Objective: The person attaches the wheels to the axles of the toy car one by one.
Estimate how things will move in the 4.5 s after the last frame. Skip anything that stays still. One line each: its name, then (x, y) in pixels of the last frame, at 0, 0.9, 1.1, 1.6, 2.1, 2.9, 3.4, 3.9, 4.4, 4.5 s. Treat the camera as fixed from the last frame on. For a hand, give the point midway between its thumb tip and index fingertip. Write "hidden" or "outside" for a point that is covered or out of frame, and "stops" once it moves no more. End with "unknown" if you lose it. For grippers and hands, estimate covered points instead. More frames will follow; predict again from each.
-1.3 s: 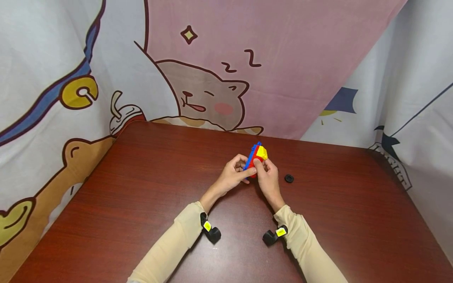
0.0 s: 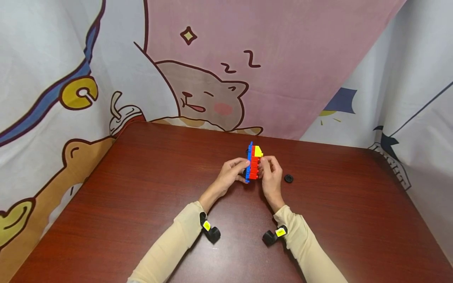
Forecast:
right hand: (267, 160) (290, 166) (298, 167) (298, 171) (292, 174) (292, 177) (295, 175) (296, 173) stops

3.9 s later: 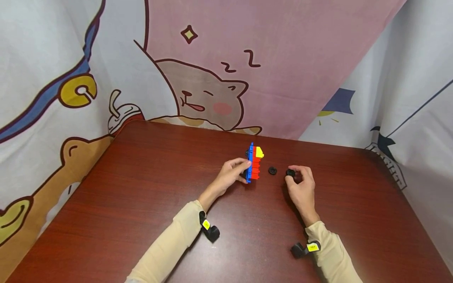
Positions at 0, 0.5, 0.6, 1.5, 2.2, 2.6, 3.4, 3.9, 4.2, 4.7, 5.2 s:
black toy wheel: (290, 173) (293, 172) (292, 172) (288, 172) (277, 173) (276, 172) (262, 174) (262, 173) (259, 173) (256, 173) (254, 173)
right hand: (295, 172) (298, 171) (298, 172) (292, 172) (281, 173) (281, 173) (266, 174) (266, 173) (263, 173) (260, 173) (257, 173)

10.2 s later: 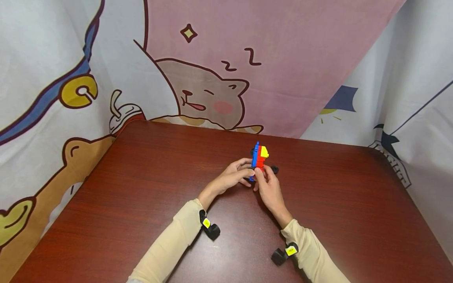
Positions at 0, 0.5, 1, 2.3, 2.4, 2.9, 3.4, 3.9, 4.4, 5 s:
black toy wheel: hidden hidden hidden hidden hidden (253, 173) (254, 177) (253, 178) (252, 179) (250, 182)

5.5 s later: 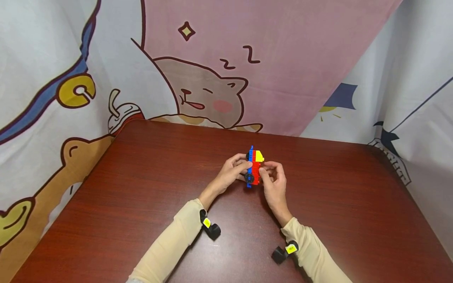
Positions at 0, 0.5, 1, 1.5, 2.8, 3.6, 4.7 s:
right hand: (268, 166) (278, 163) (282, 162) (278, 166) (277, 166) (281, 161) (279, 160)

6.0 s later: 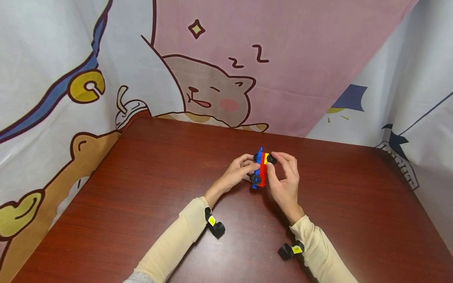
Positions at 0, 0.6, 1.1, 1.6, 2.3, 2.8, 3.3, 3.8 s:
black toy wheel: (272, 160) (269, 156) (265, 154) (259, 159) (258, 159) (256, 160) hidden hidden
right hand: (275, 159) (272, 156) (268, 154) (264, 158) stops

